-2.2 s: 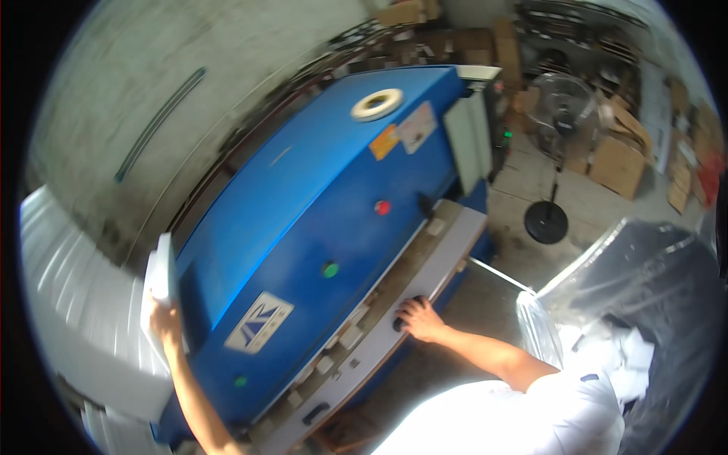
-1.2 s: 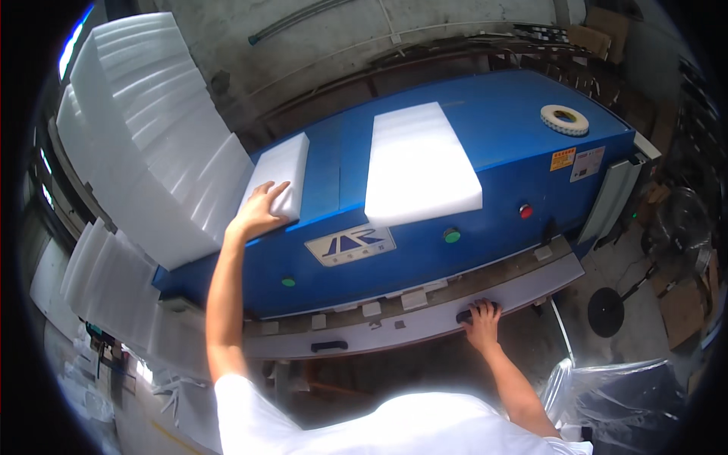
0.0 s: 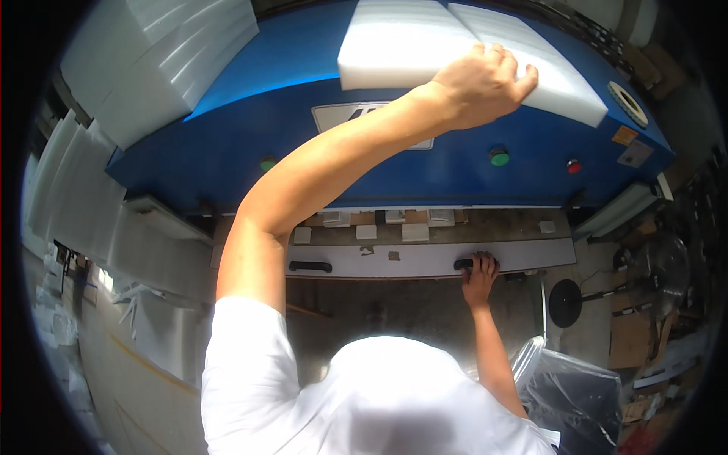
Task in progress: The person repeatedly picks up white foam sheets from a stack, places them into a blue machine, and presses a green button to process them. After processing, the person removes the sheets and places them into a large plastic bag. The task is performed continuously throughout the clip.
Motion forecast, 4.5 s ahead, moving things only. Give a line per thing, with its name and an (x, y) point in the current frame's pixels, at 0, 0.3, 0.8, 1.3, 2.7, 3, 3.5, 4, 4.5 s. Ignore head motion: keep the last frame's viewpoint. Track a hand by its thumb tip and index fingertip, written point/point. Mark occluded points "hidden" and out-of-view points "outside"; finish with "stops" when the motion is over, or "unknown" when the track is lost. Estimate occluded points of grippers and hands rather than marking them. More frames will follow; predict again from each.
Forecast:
white foam sheet: (546, 68) (546, 68) (546, 68) (546, 68) (582, 93) (531, 250) (400, 230) hidden hidden
white foam sheet: (398, 45) (420, 41) stops
left hand: (499, 84)/(524, 67) (486, 176)/(504, 159) (343, 222)/(330, 203) (333, 207)/(331, 201) (536, 127)/(543, 92) (446, 243)/(441, 227) (329, 230)/(326, 221) (335, 203)/(334, 194) (332, 223)/(327, 212)
right hand: (464, 270)/(474, 254) (466, 272)/(476, 256) (440, 223)/(458, 203) (455, 198)/(459, 192) (566, 346)/(560, 326) (573, 335)/(564, 307) (475, 235)/(483, 223) (451, 212)/(456, 202) (461, 220)/(478, 210)

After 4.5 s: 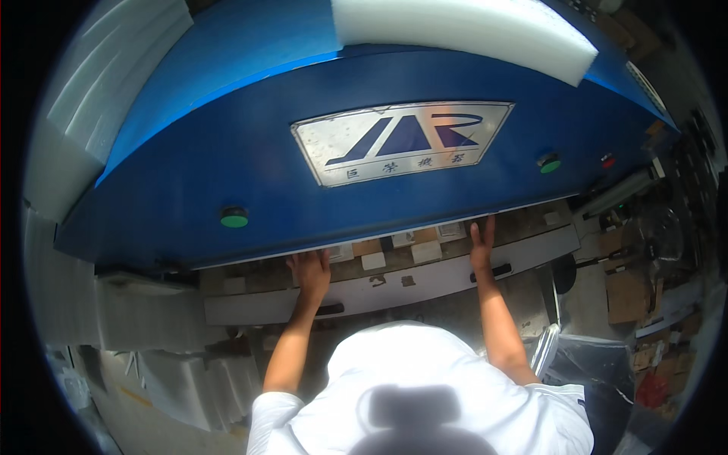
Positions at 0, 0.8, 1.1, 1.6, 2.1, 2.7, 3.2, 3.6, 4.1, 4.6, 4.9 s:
white foam sheet: (466, 30) (466, 30) (466, 30) outside (495, 4) (473, 15) stops
left hand: (327, 252)/(319, 239) (274, 193)/(195, 176) (418, 190)/(350, 94) (495, 72)/(522, 5) (537, 89)/(552, 37) (331, 293)/(315, 279) (317, 295)/(292, 292) (323, 269)/(290, 262) (341, 228)/(328, 212) (329, 230)/(322, 222) (360, 294)/(351, 285)
right hand: (474, 225)/(488, 209) (530, 162)/(568, 134) (485, 248)/(515, 226) (472, 281)/(486, 257) (478, 279)/(489, 257) (482, 275)/(494, 262) (494, 260)/(501, 253) (479, 242)/(486, 229) (448, 210)/(451, 198) (460, 212)/(463, 204) (502, 277)/(505, 266)

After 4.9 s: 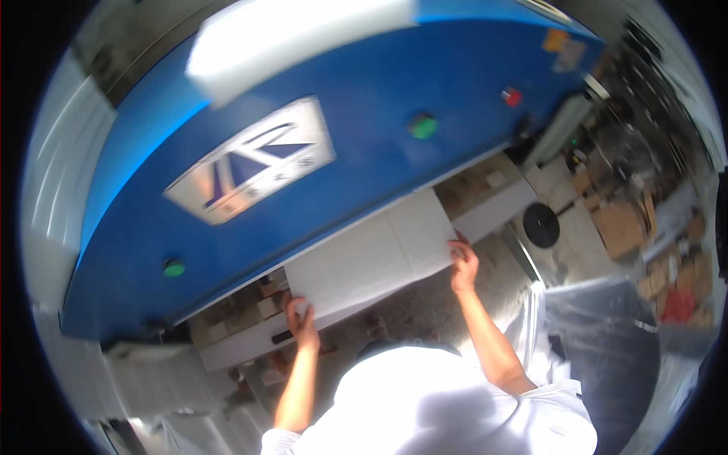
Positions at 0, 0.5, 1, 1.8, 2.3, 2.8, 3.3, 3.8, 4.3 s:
white foam sheet: (370, 255) (632, 404) hidden hidden hidden hidden hidden hidden hidden
white foam sheet: (296, 40) (296, 40) (282, 16) (355, 253) hidden hidden hidden hidden hidden
left hand: (317, 306)/(307, 300) (555, 330)/(595, 304) (300, 63)/(276, 6) (281, 294)/(274, 283) (277, 254)/(273, 246) (285, 300)/(274, 284) (192, 239)/(142, 240) (126, 251)/(95, 258) (74, 243)/(74, 265)
right hand: (454, 253)/(454, 241) (590, 313)/(588, 293) (576, 295)/(564, 278) (429, 233)/(434, 216) (393, 207)/(394, 194) (422, 205)/(445, 182) (421, 125)/(460, 83) (429, 113)/(457, 63) unknown

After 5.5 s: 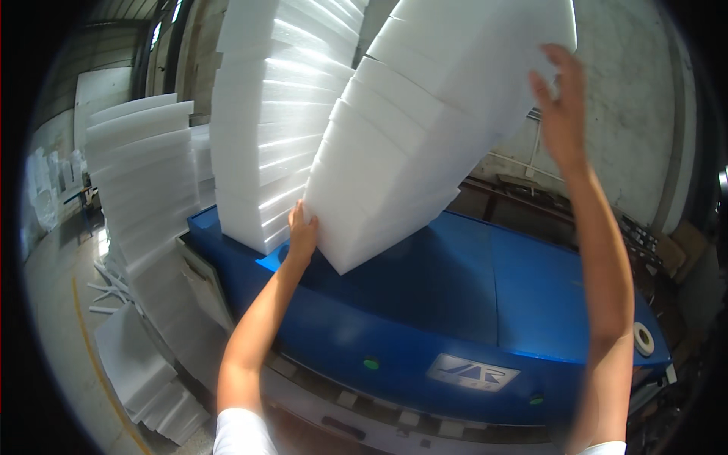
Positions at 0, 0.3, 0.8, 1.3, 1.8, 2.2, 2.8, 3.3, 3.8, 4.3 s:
stack of white foam sheets: (438, 119) (541, 161) (535, 312) (609, 369) stops
white foam sheet: hidden hidden hidden (662, 357) outside (517, 444) (517, 442) (517, 442) (517, 442) (521, 437)
left hand: (315, 218)/(297, 201) (332, 204)/(340, 215) (282, 243)/(284, 238) (345, 398)/(328, 382) (344, 419)/(333, 403) (373, 408)/(354, 385) (373, 387)/(371, 380) (371, 431)/(370, 424) outside outside/(514, 442)

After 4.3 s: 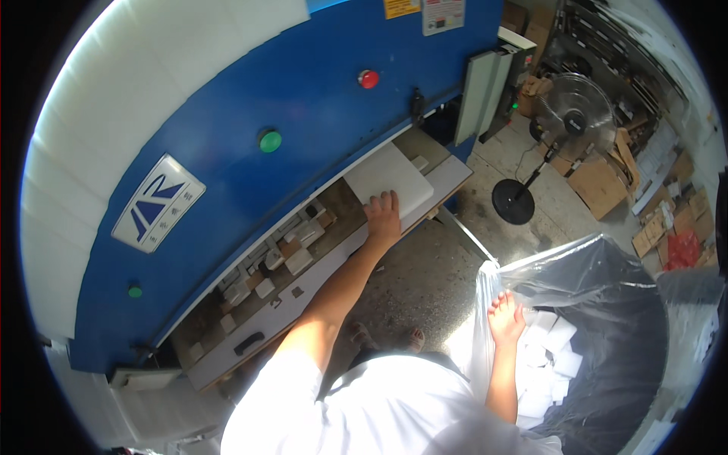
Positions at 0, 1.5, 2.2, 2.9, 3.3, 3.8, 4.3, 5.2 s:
white foam sheet: hidden hidden hidden hidden hidden hidden outside (437, 222)
left hand: (398, 220)/(391, 192) (235, 280)/(232, 276) (224, 313)/(204, 304) (147, 276)/(118, 287) (188, 228)/(152, 200) outside (336, 64)/(320, 21) (241, 324)/(226, 321)
right hand: (523, 302)/(508, 292) (326, 219)/(325, 211) (328, 181)/(357, 152) (261, 177)/(272, 132) (363, 278)/(377, 246) (461, 277)/(474, 259) (476, 293)/(484, 282) (510, 252)/(516, 240)

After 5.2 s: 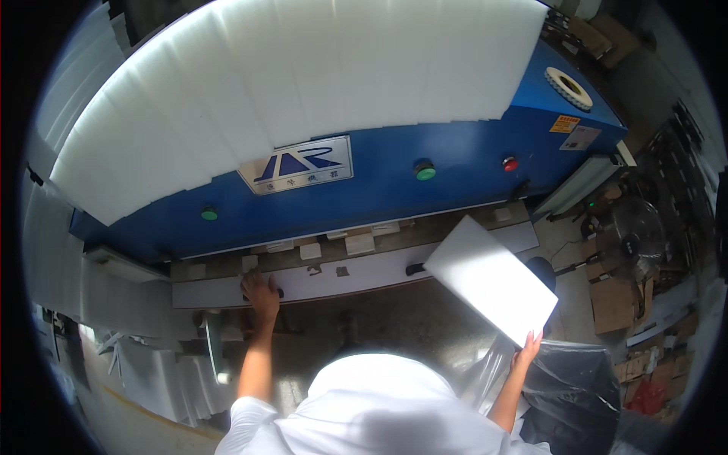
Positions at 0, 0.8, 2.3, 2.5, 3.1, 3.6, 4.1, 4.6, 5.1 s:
white foam sheet: hidden hidden (541, 368) (563, 442) hidden hidden hidden hidden hidden
white foam sheet: (491, 279) (467, 228) (465, 228) (465, 228) (473, 260) (345, 271) hidden hidden hidden
left hand: (273, 278)/(260, 268) (284, 258)/(260, 246) (468, 355)/(488, 333) (507, 301)/(520, 280) (428, 297)/(438, 276) (289, 312)/(282, 298) (280, 230)/(278, 225) (282, 261)/(277, 250) (206, 199)/(167, 188)
right hand: (530, 330)/(538, 323) (483, 259)/(502, 254) (529, 360)/(532, 343) (535, 356)/(533, 335) (511, 321)/(502, 309) (434, 275)/(441, 261) (400, 221)/(403, 210) (421, 223)/(442, 211) (415, 157)/(462, 131)

